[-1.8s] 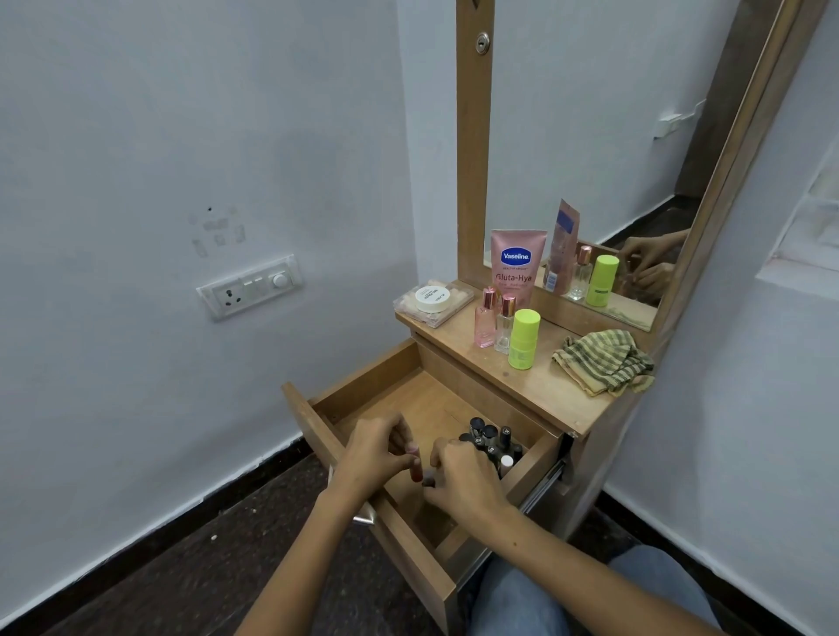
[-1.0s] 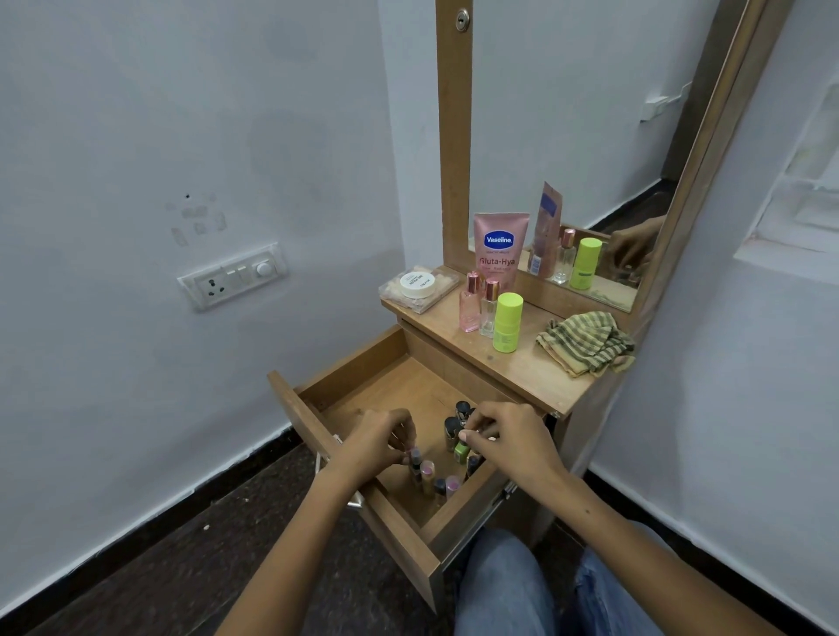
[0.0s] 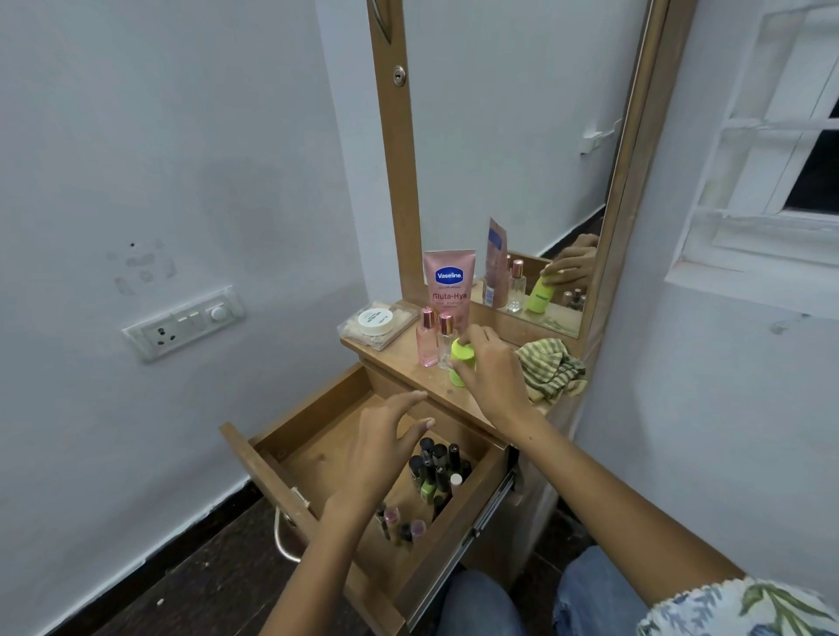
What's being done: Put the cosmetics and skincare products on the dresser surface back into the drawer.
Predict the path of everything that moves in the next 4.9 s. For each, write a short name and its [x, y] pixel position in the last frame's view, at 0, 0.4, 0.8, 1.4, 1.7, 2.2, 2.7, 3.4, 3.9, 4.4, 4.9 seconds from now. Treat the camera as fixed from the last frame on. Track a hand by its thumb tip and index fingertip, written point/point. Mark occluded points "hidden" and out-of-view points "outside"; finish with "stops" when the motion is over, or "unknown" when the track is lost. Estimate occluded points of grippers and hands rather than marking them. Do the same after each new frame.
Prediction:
lime green bottle: [461, 362] [423, 389] [398, 405] [365, 422] [336, 444] [339, 458] [342, 472] [366, 521] [374, 534] stops
clear perfume bottle: [447, 342] [447, 342] [447, 342] [438, 366] [392, 483] [389, 538] [390, 544] stops
left hand: [434, 418]/[429, 385] [441, 402]/[430, 364] [409, 413]/[396, 380] [375, 432]/[359, 402] [347, 451]/[330, 418] [350, 469]/[330, 436] [355, 481]/[334, 450] [367, 530]/[367, 487] [380, 532]/[383, 503] [399, 429]/[398, 410] [425, 349]/[417, 318]
right hand: [451, 364]/[461, 347] [419, 396]/[425, 376] [457, 356]/[460, 320] [434, 364]/[444, 339] [387, 481]/[403, 436] [374, 542]/[382, 507] [374, 540]/[371, 500] [415, 486]/[419, 482] [423, 483]/[425, 481] [436, 372]/[435, 345] [430, 345]/[431, 315]

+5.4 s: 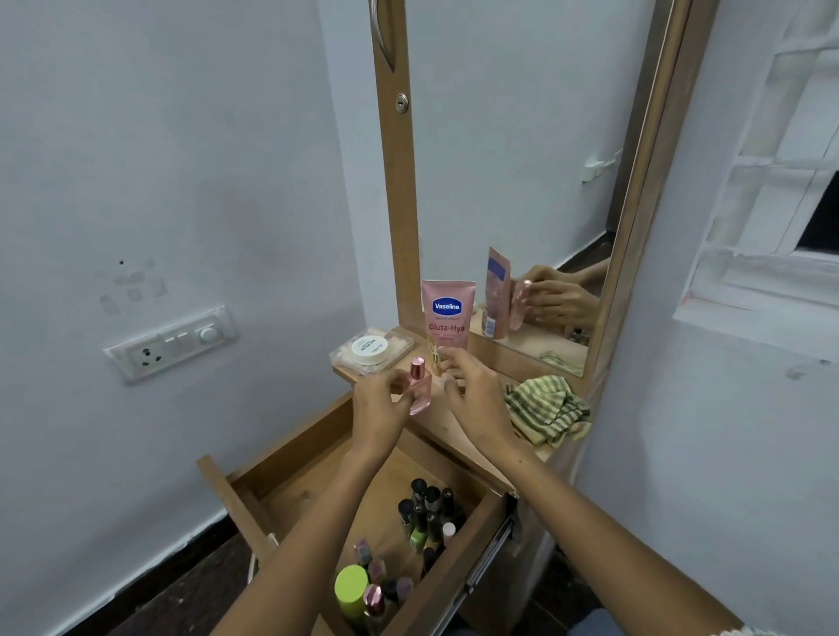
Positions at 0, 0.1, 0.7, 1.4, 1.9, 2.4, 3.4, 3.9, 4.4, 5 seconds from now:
pink perfume bottle: [418, 388] [397, 406] [326, 537] [327, 554] [332, 573] stops
pink Vaseline tube: [447, 321] [447, 321] [447, 321] [447, 321] [447, 321] [447, 321] [447, 321] [445, 331] [425, 342] [341, 477]
left hand: [412, 392]/[413, 383] [396, 408]/[396, 394] [326, 538]/[327, 528] [319, 558]/[322, 549] [313, 540]/[334, 529] [330, 536]/[345, 529] [375, 461]/[374, 459] [431, 371]/[411, 340] [431, 390]/[411, 352] [335, 511]/[327, 484]
right hand: [451, 380]/[438, 358] [446, 392]/[434, 375] [330, 520]/[321, 499] [332, 547]/[324, 534] [334, 550]/[321, 542] [332, 552]/[329, 536] [437, 401]/[448, 383] [443, 342]/[462, 329] [420, 367]/[435, 362] [365, 470]/[354, 462]

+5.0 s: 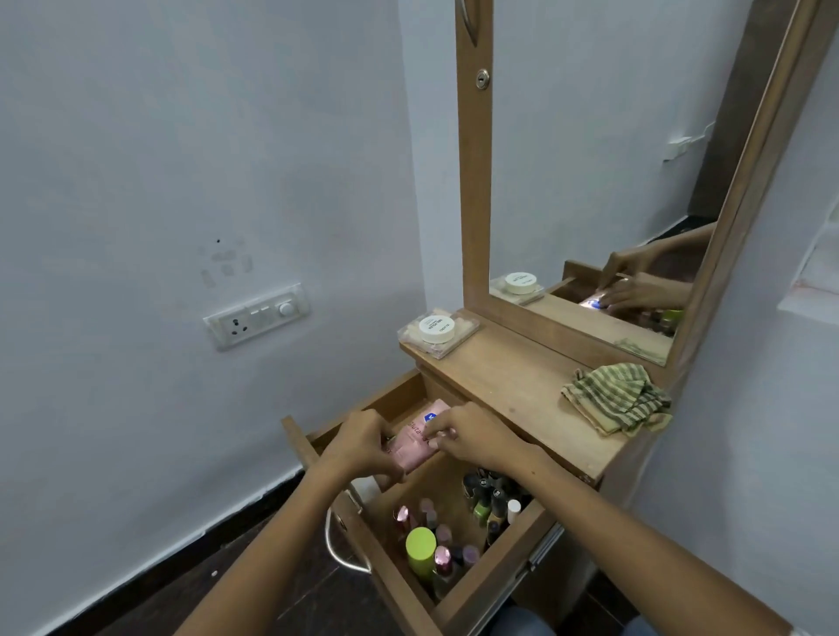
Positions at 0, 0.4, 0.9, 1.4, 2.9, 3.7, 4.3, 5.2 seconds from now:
pink Vaseline tube: [412, 445] [430, 481] [420, 486] [436, 475] stops
round white jar: [437, 328] [437, 328] [437, 328] [437, 328] [482, 357] [482, 370] [482, 385] [482, 384]
clear rectangular makeup case: [439, 338] [439, 338] [439, 338] [439, 338] [440, 330] [438, 353] [395, 425] [426, 429]
left hand: [405, 475]/[397, 451] [422, 483]/[420, 466] [414, 483]/[418, 473] [434, 387]/[430, 365] [448, 349]/[428, 332] [449, 378]/[422, 355] [402, 450]/[375, 416] [418, 443]/[416, 431]
right hand: [435, 440]/[423, 432] [435, 462]/[426, 464] [427, 476]/[425, 472] [455, 378]/[450, 369] [483, 358]/[488, 355] [476, 381]/[484, 357] [472, 399]/[479, 377] [474, 397]/[482, 375]

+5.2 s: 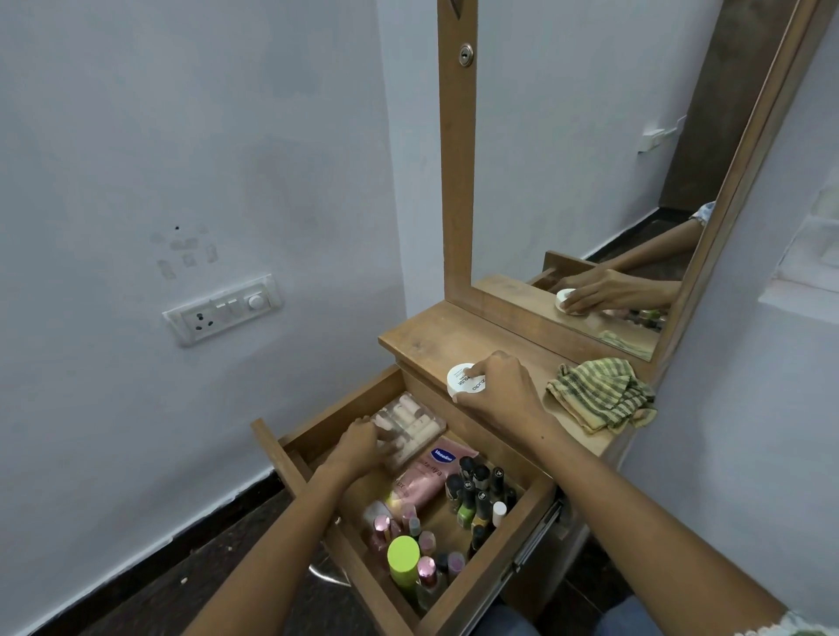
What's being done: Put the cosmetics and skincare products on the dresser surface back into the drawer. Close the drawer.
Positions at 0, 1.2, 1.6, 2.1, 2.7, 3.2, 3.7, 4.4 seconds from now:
round white jar: [465, 380] [353, 451] [347, 470] [337, 478] [337, 478] [337, 478] hidden hidden
clear rectangular makeup case: [408, 428] [395, 441] [395, 441] [395, 441] [395, 441] [395, 441] hidden hidden
wooden drawer: [402, 504] [402, 504] [402, 504] [404, 512] [398, 508] [429, 468] [458, 440] [466, 431]
left hand: [399, 442]/[397, 429] [351, 471]/[351, 433] [353, 458]/[362, 437] [271, 537]/[293, 466] [288, 579]/[303, 496] [358, 516]/[363, 452] [426, 458]/[423, 404] [445, 437]/[438, 388]
right hand: [458, 394]/[466, 371] [420, 442]/[411, 408] [423, 444]/[414, 420] [265, 533]/[298, 478] outside/[307, 562] [322, 568]/[377, 498] [397, 490]/[444, 440] [427, 476]/[468, 428]

